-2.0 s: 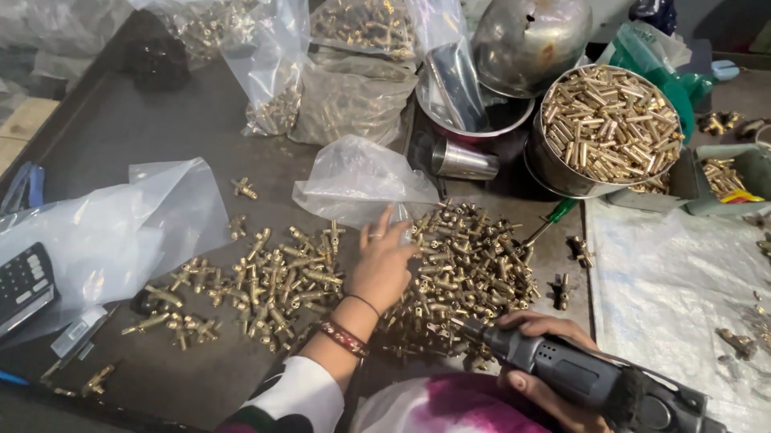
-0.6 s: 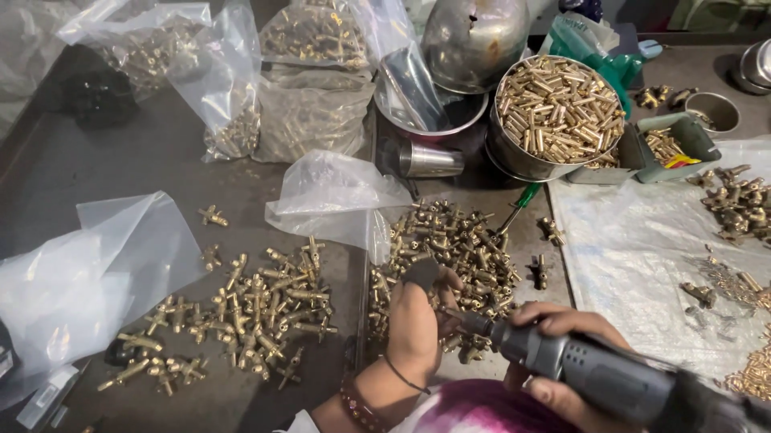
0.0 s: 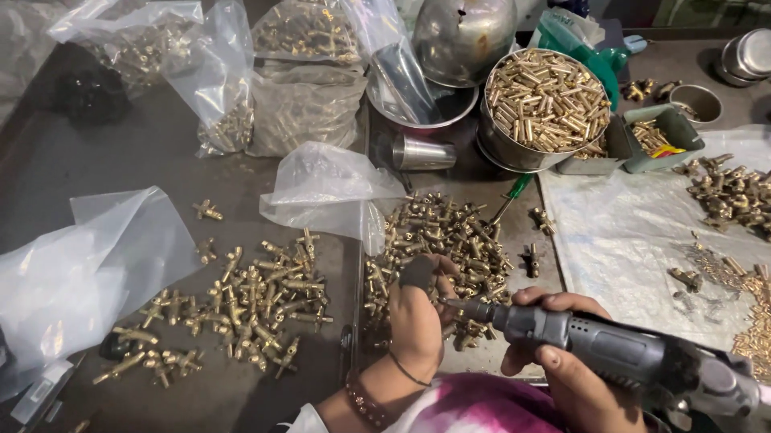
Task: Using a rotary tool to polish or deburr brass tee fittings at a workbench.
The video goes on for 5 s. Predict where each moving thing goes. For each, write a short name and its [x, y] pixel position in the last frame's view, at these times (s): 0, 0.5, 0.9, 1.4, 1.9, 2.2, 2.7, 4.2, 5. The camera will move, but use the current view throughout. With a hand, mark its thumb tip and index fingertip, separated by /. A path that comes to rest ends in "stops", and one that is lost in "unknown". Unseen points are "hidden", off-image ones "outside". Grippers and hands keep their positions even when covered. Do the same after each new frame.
grey and black rotary tool: [620, 352] [620, 360] [667, 348] [682, 372] [700, 333] [697, 361] [680, 365] [595, 408] [596, 409]
brass tee fitting: [441, 304] [450, 300] [398, 304] [344, 309] stops
brass tee fitting: hidden hidden hidden hidden [445, 287] [473, 324] [470, 309] [447, 308] [379, 286]
left hand: [424, 262]/[451, 273] [434, 270]/[463, 281] [374, 296]/[369, 278] [428, 299]/[434, 274] [436, 290]/[445, 278] [454, 292]/[468, 307] [454, 262]/[487, 295] [446, 276]/[471, 295] [385, 275]/[384, 262]
right hand: [549, 356]/[551, 303] [539, 369]/[549, 313] [586, 346]/[599, 298] [606, 376]/[618, 332] [611, 347]/[616, 293] [608, 388]/[601, 331] [590, 387]/[587, 328] [561, 404]/[543, 370] [515, 407]/[528, 361]

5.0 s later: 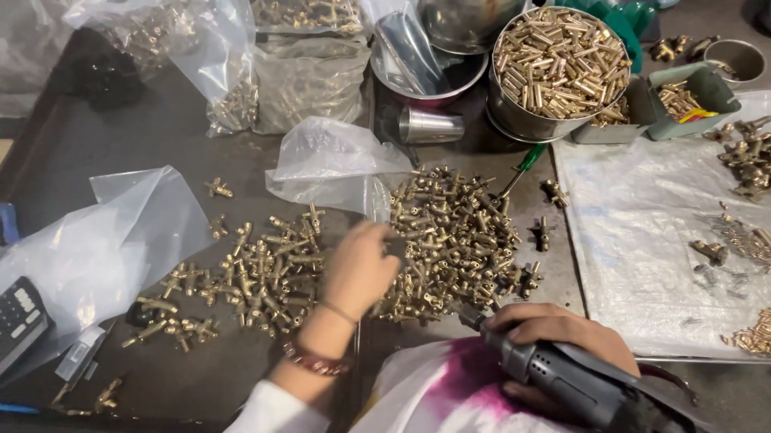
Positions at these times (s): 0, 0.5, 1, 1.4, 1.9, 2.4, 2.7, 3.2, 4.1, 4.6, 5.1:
grey and black rotary tool: [584, 388] [574, 354] [604, 346] [636, 346] [645, 377] [645, 384] [627, 399] [648, 406] [640, 370] [584, 373] [613, 364]
brass tee fitting: [377, 260] [347, 246] stops
brass tee fitting: hidden hidden hidden hidden hidden [435, 268] [455, 298] [450, 297] [455, 306] hidden hidden
left hand: [385, 252]/[386, 240] [408, 254]/[414, 224] [408, 251]/[428, 241] [418, 254]/[424, 241] [445, 302]/[437, 290] [428, 263]/[438, 251] [457, 270]/[462, 280] [448, 255]/[474, 294] [438, 298]/[456, 305] [419, 219]/[425, 202] [436, 258]/[446, 263]
right hand: [502, 384]/[516, 339] [500, 354]/[506, 310] [527, 353]/[535, 301] [549, 343]/[568, 294] [559, 358]/[580, 311] [560, 374]/[576, 322] [546, 391]/[562, 325] [560, 405]/[571, 345] [574, 380]/[572, 322] [509, 382]/[518, 332] [535, 361]/[550, 308]

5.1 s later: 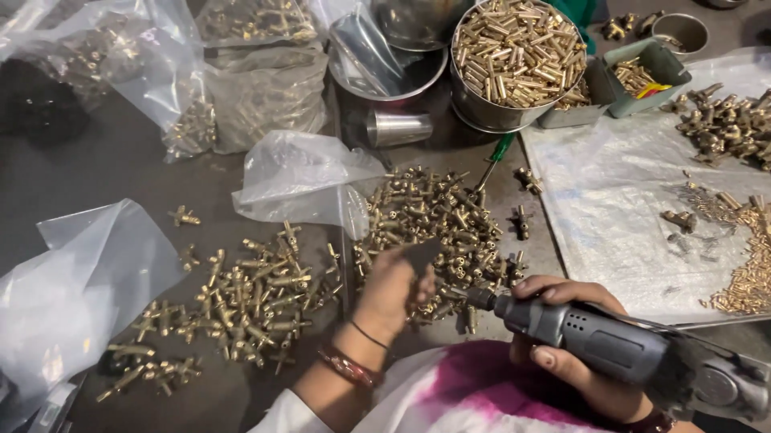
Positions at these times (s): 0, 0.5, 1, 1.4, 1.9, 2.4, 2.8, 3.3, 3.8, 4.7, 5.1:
grey and black rotary tool: [614, 348] [636, 379] [619, 417] [618, 419] [617, 418] [587, 400] [589, 378] [588, 381] [629, 366] [632, 362] [617, 312]
brass tee fitting: [422, 279] [443, 294] [444, 296] [441, 296] [447, 305] hidden hidden hidden hidden hidden hidden
brass tee fitting: hidden hidden hidden hidden hidden hidden hidden [412, 244] [449, 279] [435, 303] [455, 312]
left hand: [424, 259]/[435, 264] [439, 248]/[462, 278] [436, 263]/[462, 271] [434, 257]/[461, 275] [441, 261]/[468, 283] [392, 250]/[399, 224] [391, 259]/[408, 227] [424, 259]/[431, 233] [428, 265]/[447, 250] [425, 259]/[459, 287] [436, 288]/[460, 274]
right hand: [537, 355]/[545, 299] [551, 384]/[560, 325] [521, 406]/[547, 356] [522, 409]/[547, 359] [520, 410]/[542, 358] [503, 401]/[517, 351] [508, 380]/[520, 331] [509, 386]/[520, 334] [547, 369]/[557, 313] [554, 381]/[554, 317] [587, 312]/[559, 280]

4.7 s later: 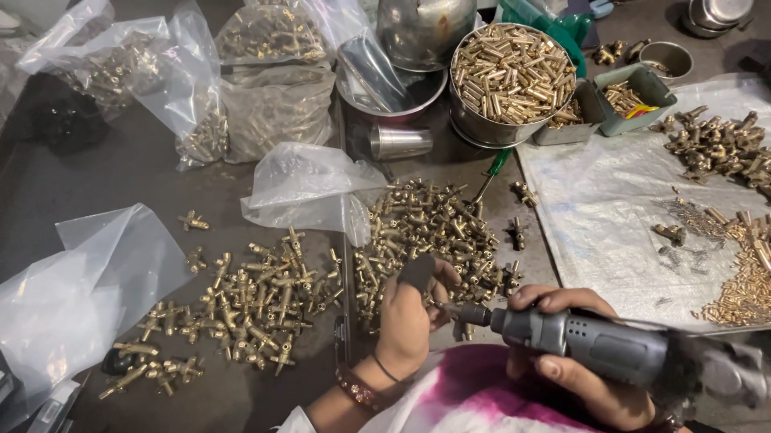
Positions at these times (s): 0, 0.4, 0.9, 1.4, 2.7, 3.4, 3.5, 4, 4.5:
grey and black rotary tool: [614, 349] [603, 307] [611, 317] [635, 361] [646, 352] [600, 367] [592, 341] [618, 324] [624, 362]
brass tee fitting: [431, 298] [450, 305] [460, 302] [437, 303] [449, 303] [451, 266] [502, 312] [468, 305] [444, 301]
left hand: [422, 256]/[454, 283] [432, 282]/[455, 270] [451, 291]/[469, 280] [429, 257]/[463, 277] [439, 273]/[463, 271] [447, 251]/[467, 254] [547, 344]/[559, 286] [611, 351]/[580, 300] [440, 262]/[467, 282]
right hand: [542, 369]/[543, 308] [575, 307]/[549, 279] [579, 323]/[555, 281] [560, 377]/[562, 316] [581, 369]/[575, 301] [518, 365]/[525, 315] [516, 352]/[514, 303] [533, 396]/[524, 354] [544, 370]/[555, 314]

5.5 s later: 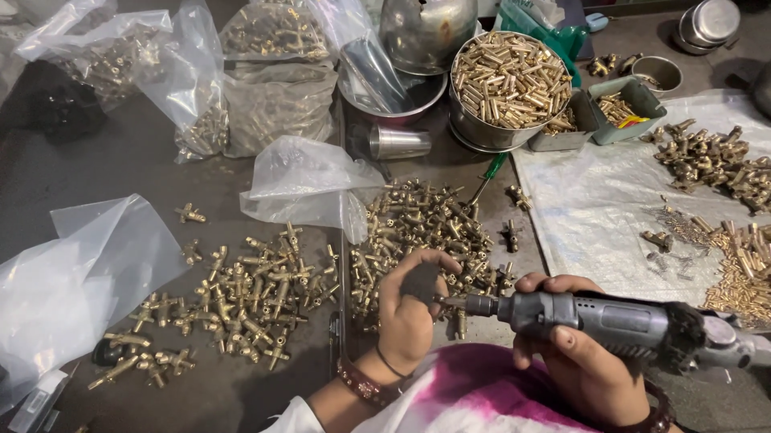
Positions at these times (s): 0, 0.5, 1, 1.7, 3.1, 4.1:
grey and black rotary tool: [617, 325] [613, 315] [617, 338] [568, 332] [560, 393] [557, 389]
brass tee fitting: [440, 300] [444, 301] [432, 302] [532, 321] [445, 297] hidden
left hand: [427, 274]/[455, 269] [430, 279]/[455, 269] [418, 255]/[444, 262] [564, 365]/[566, 310] [458, 256]/[476, 278] [380, 275]/[385, 286]
right hand: [564, 339]/[552, 288] [566, 321]/[550, 278] [558, 350]/[547, 296] [525, 367]/[521, 350] [558, 404]/[519, 372] [541, 402]/[512, 371]

